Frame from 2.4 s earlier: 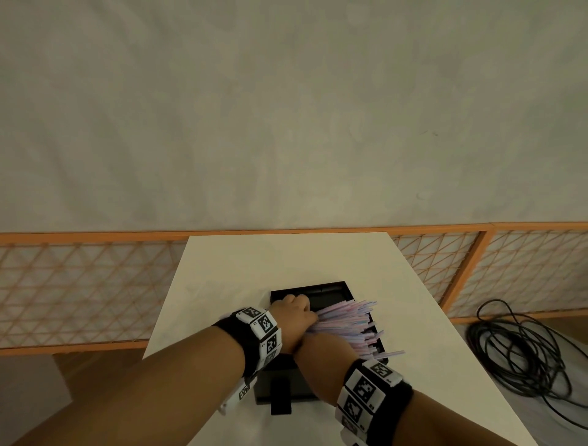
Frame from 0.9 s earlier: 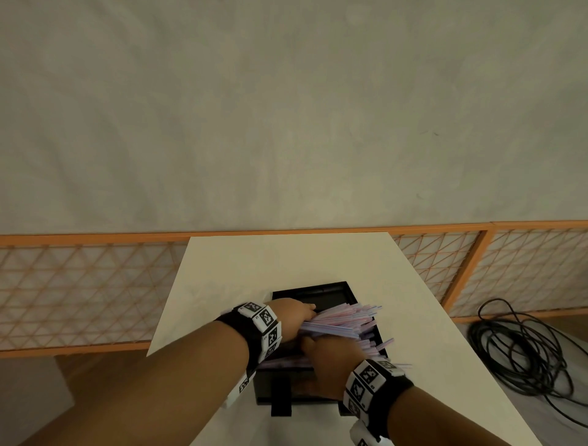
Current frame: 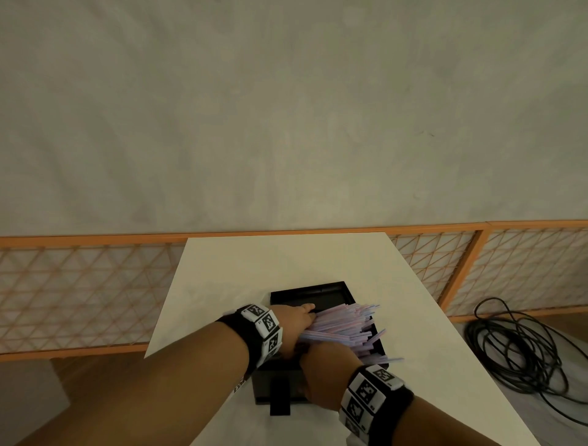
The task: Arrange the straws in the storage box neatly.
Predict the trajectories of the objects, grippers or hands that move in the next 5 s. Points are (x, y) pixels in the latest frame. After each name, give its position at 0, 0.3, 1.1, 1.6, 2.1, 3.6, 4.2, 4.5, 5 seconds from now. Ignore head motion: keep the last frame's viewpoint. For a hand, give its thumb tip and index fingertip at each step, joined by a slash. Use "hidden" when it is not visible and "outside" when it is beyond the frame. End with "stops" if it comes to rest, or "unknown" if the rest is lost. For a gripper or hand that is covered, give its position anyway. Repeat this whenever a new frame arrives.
bunch of pink and purple straws: (338, 326) (337, 324) (337, 326) (332, 336) (330, 337) (341, 329) (343, 328) (342, 317) (343, 310)
single purple straw: (377, 337) (377, 337) (377, 337) (375, 339) (352, 299) hidden hidden hidden hidden
left hand: (302, 351)/(317, 310) (297, 340)/(313, 315) (296, 334)/(309, 317) (298, 356)/(304, 320) (291, 337)/(305, 310) (301, 336)/(307, 317) (314, 343)/(312, 324) (312, 333)/(314, 312) (313, 328)/(318, 310)
right hand: (301, 379)/(311, 363) (307, 390)/(310, 366) (318, 362)/(310, 350) (386, 327)/(377, 327) (392, 286)/(385, 290) (305, 377)/(307, 369) (306, 381)/(307, 365) (306, 381)/(308, 361) (299, 369)/(303, 349)

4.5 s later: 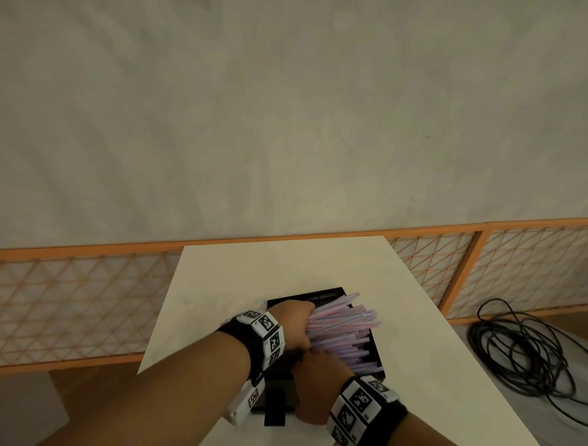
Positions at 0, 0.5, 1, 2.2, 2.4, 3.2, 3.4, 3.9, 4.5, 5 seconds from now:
bunch of pink and purple straws: (338, 326) (339, 318) (337, 313) (336, 309) (335, 306) (333, 298) (334, 299) (334, 298) (331, 292) (330, 292)
left hand: (308, 344)/(310, 322) (308, 338)/(314, 320) (307, 331)/(311, 311) (303, 332)/(310, 310) (304, 329)/(309, 309) (303, 323)/(307, 304) (304, 325)/(307, 305) (304, 326)/(308, 305) (302, 320)/(306, 300) (303, 321)/(307, 299)
right hand: (301, 394)/(304, 373) (295, 381)/(300, 360) (291, 393)/(286, 359) (284, 385)/(289, 342) (298, 359)/(301, 344) (304, 360)/(305, 344) (306, 359)/(308, 349) (304, 364)/(309, 348) (309, 353)/(299, 337) (299, 351)/(298, 349)

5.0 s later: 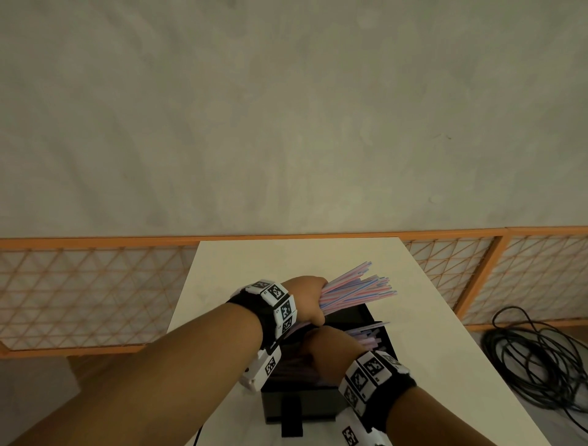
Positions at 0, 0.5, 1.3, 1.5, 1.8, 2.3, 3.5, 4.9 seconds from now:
bunch of pink and purple straws: (349, 292) (350, 294) (348, 298) (354, 306) (355, 309) (354, 310) (348, 297) (354, 296)
left hand: (321, 320)/(325, 299) (322, 322)/(325, 301) (319, 326)/(321, 304) (321, 329)/(324, 311) (322, 331)/(325, 313) (323, 334)/(325, 317) (320, 325)/(321, 306) (325, 323)/(326, 305)
right hand: (316, 350)/(314, 348) (324, 351)/(326, 343) (324, 356)/(336, 355) (318, 354)/(326, 348) (320, 370)/(339, 367) (320, 375)/(335, 363) (315, 380)/(326, 359) (339, 343)/(338, 332)

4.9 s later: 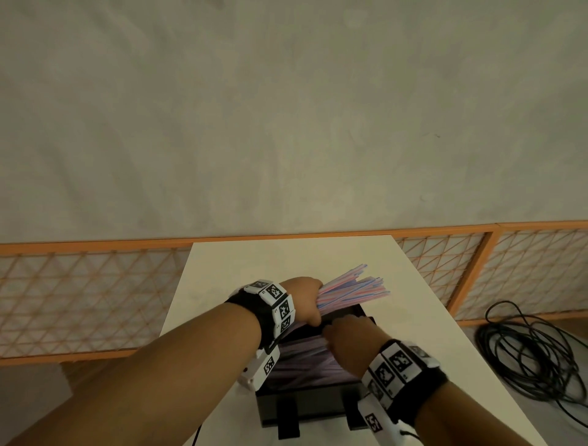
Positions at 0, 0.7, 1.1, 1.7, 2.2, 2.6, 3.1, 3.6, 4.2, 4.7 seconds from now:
bunch of pink and purple straws: (345, 292) (349, 314) (346, 304) (346, 304) (348, 306) (346, 306) (346, 306) (348, 306) (344, 343) (349, 339)
left hand: (316, 320)/(318, 303) (320, 336)/(321, 319) (315, 331)/(318, 312) (317, 330)/(319, 311) (319, 333)/(321, 314) (317, 333)/(320, 316) (317, 333)/(320, 314) (318, 333)/(321, 313) (318, 357)/(322, 333) (316, 354)/(321, 335)
right hand: (330, 339)/(329, 329) (327, 366)/(334, 366) (314, 368)/(325, 358) (329, 366)/(329, 349) (337, 368)/(345, 368) (316, 384)/(329, 374) (333, 400)/(338, 374) (330, 367)/(328, 354) (365, 378)/(357, 378) (346, 412)/(334, 382)

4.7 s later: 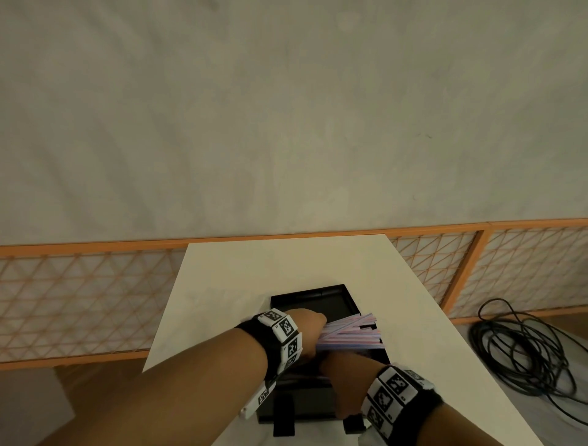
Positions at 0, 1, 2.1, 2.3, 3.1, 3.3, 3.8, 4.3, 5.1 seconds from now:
bunch of pink and purple straws: (344, 335) (334, 341) (312, 355) (314, 358) (307, 358) (305, 359) (300, 362) (304, 360) (293, 348)
left hand: (311, 350)/(316, 331) (313, 355)/(314, 334) (282, 352)/(290, 356) (291, 356)/(294, 355) (280, 354)/(279, 352) (264, 348)/(269, 350) (271, 343)/(271, 351) (278, 341)/(283, 326) (251, 352)/(264, 347)
right hand: (341, 406)/(329, 377) (323, 354)/(317, 358) (332, 360)/(329, 356) (330, 355)/(322, 344) (332, 350)/(325, 338) (338, 349)/(326, 345) (329, 358)/(323, 346) (343, 346)/(340, 341) (381, 304)/(382, 344)

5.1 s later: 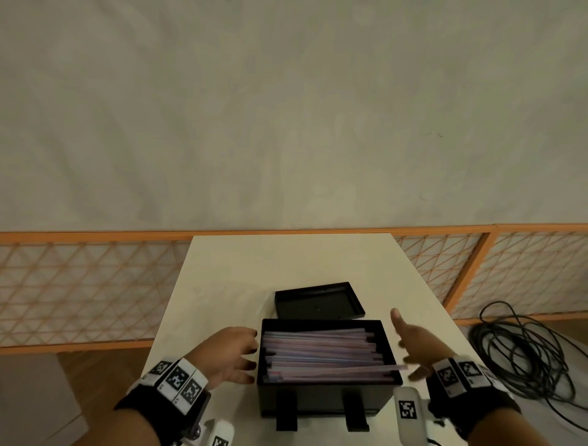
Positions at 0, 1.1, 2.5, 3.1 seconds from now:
black storage box: (325, 377) (315, 371) (313, 373) (298, 363)
left hand: (257, 347)/(270, 342) (254, 332)/(269, 337) (253, 342)/(265, 339) (230, 323)/(246, 332)
right hand: (389, 304)/(387, 344) (381, 302)/(362, 337) (377, 303)/(358, 334) (366, 291)/(348, 328)

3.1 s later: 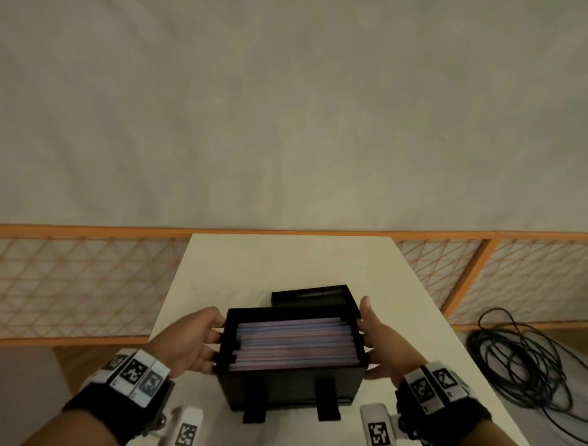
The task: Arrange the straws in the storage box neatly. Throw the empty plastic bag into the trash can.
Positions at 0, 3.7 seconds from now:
black storage box: (292, 366) (252, 348)
left hand: (225, 323)/(240, 333) outside
right hand: (363, 295)/(344, 332) (88, 370)/(106, 375)

